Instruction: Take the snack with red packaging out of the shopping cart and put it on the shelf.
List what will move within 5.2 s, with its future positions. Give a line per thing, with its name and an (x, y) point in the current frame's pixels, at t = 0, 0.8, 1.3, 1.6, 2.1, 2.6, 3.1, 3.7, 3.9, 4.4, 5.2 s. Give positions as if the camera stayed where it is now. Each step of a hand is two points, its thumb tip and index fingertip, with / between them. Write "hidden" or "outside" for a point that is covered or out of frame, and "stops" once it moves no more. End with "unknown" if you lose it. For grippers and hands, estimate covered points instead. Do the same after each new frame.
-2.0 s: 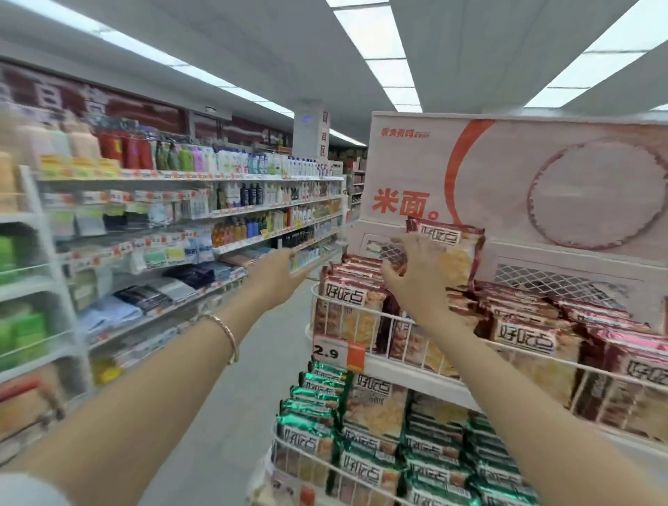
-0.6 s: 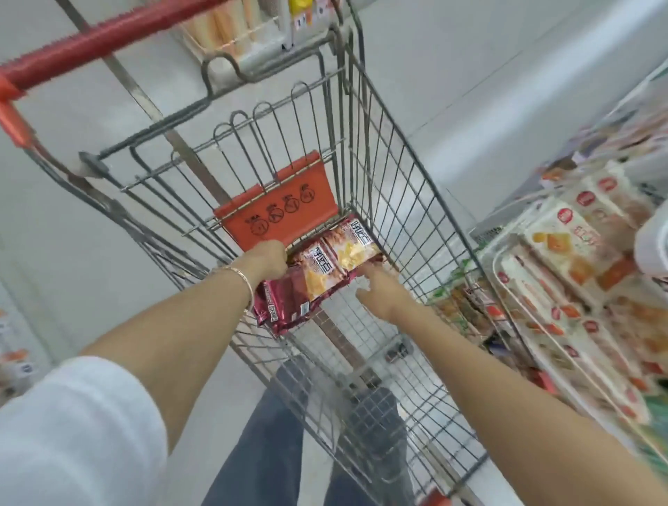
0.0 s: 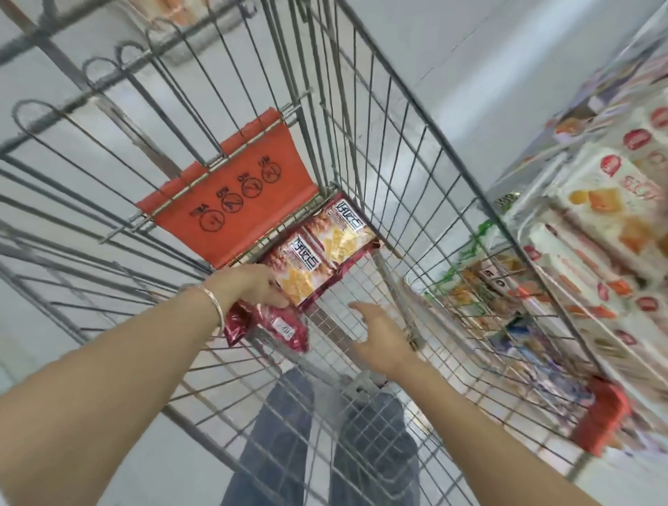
red cracker packet: (341, 228) (341, 228) (338, 228) (338, 228) (361, 249) (327, 232) (448, 139) hidden hidden hidden hidden
red cracker packet: (280, 321) (279, 256) (275, 254) (275, 253) (278, 248) (274, 259) (376, 250) hidden hidden hidden hidden
left hand: (293, 307)/(278, 291) (294, 256)/(278, 253) (294, 255)/(277, 259) (281, 256)/(270, 254) (253, 204)/(266, 246) (254, 170)/(249, 230) (380, 29)/(363, 148) unknown
right hand: (349, 345)/(350, 302) (364, 268)/(370, 271) (348, 240)/(371, 252) (350, 256)/(358, 251) (397, 255)/(388, 250) (380, 214)/(355, 242) (510, 144)/(414, 185) unknown

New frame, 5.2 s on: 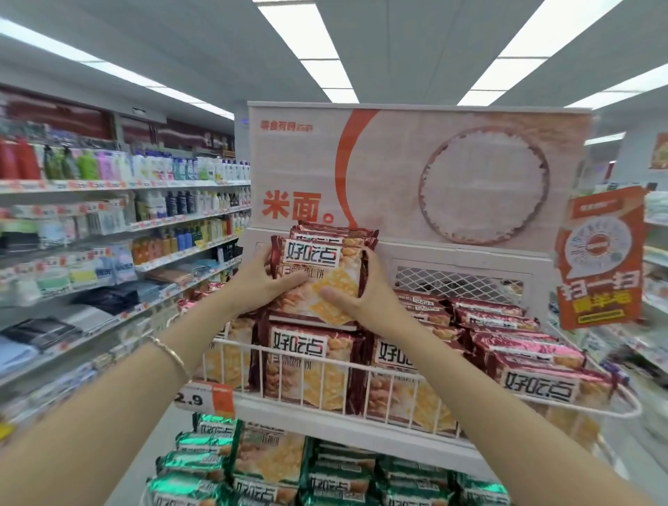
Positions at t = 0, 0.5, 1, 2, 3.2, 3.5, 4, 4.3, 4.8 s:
left hand: (314, 273)/(294, 249) (39, 383)/(45, 377) outside outside outside outside outside outside outside
right hand: (317, 286)/(354, 245) (153, 405)/(162, 365) outside outside outside outside outside outside outside

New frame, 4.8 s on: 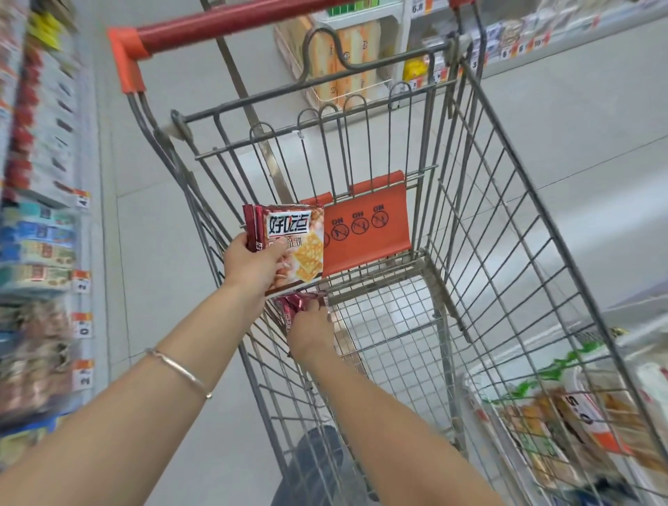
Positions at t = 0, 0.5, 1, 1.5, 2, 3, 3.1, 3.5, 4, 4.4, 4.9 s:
red cracker packet: (288, 246) (310, 263) (395, 301) (348, 321) (322, 306) (431, 372) (451, 389) hidden hidden hidden hidden
red cracker packet: (302, 311) (406, 309) (455, 432) (393, 424) (390, 406) (478, 294) (493, 281) hidden hidden hidden hidden
left hand: (281, 241)/(276, 236) (300, 251)/(298, 249) (339, 263)/(353, 310) (318, 287)/(315, 291) (305, 277)/(297, 282) (373, 210)/(394, 287) (435, 214)/(425, 285) unknown
right hand: (297, 320)/(302, 313) (443, 309)/(445, 320) (449, 289)/(451, 265) (457, 421)/(450, 402) (346, 431)/(365, 364) (474, 372)/(584, 238) (496, 387)/(557, 247) unknown

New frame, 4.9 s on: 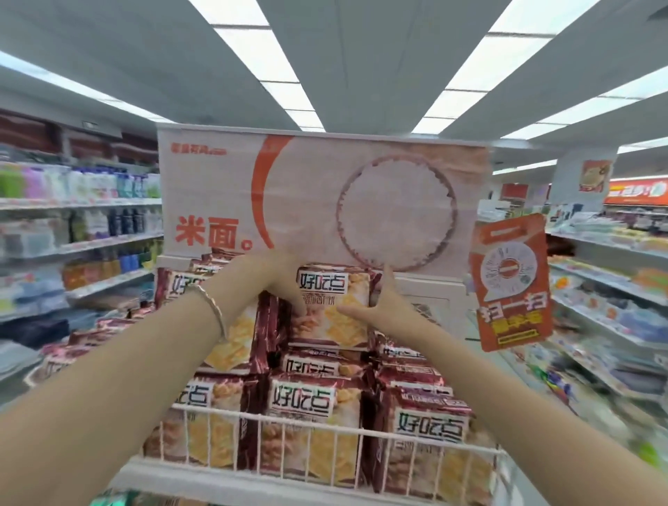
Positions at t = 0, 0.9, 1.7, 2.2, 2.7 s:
red cracker packet: (332, 306) (327, 306) (327, 306) (330, 307) (315, 309)
left hand: (306, 316)/(311, 269) (174, 308)/(161, 231) (239, 260)/(223, 190) (328, 299)/(338, 244) (141, 346)/(160, 323)
right hand: (331, 313)/(377, 262) (265, 348)/(284, 258) (327, 277)/(356, 221) (338, 324)/(363, 262) (274, 384)/(301, 341)

